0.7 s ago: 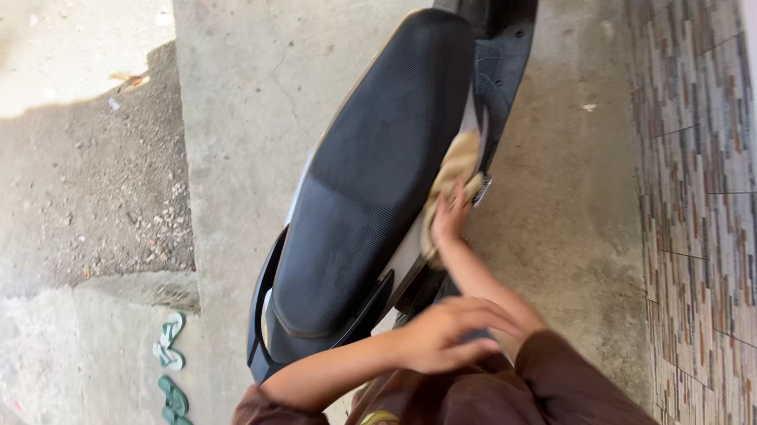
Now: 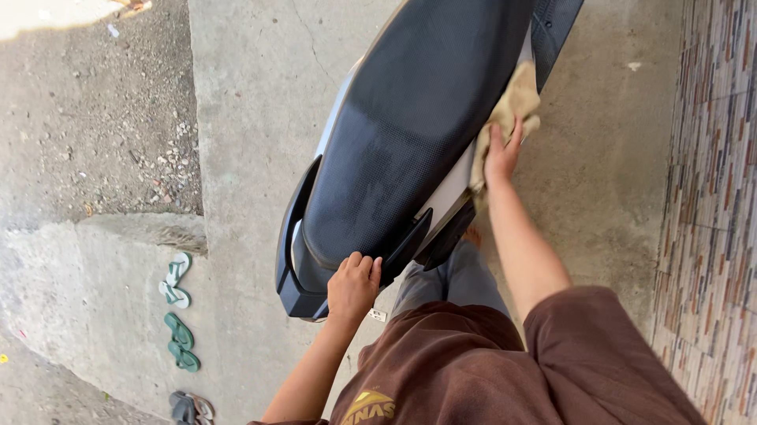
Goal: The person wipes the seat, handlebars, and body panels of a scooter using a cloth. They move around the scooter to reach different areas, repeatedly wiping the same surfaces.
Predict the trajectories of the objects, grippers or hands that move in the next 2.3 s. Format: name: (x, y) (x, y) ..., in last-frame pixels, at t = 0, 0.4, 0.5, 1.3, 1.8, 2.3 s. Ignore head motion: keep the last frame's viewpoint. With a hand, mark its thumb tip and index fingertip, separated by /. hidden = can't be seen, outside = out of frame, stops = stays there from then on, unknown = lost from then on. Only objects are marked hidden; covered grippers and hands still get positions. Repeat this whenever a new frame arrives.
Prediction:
beige cloth: (509, 116) (506, 121) (528, 84) (462, 66) (421, 132) (469, 164)
left hand: (381, 259)/(369, 270) (376, 260)/(367, 273) (377, 258)/(369, 271) (402, 234)/(381, 221) (405, 176)/(375, 167) (493, 198)/(470, 183)
right hand: (491, 130)/(512, 119) (498, 132)/(517, 118) (527, 94)/(536, 73) (435, 101)/(441, 81) (403, 154)/(386, 141) (496, 109)/(475, 80)

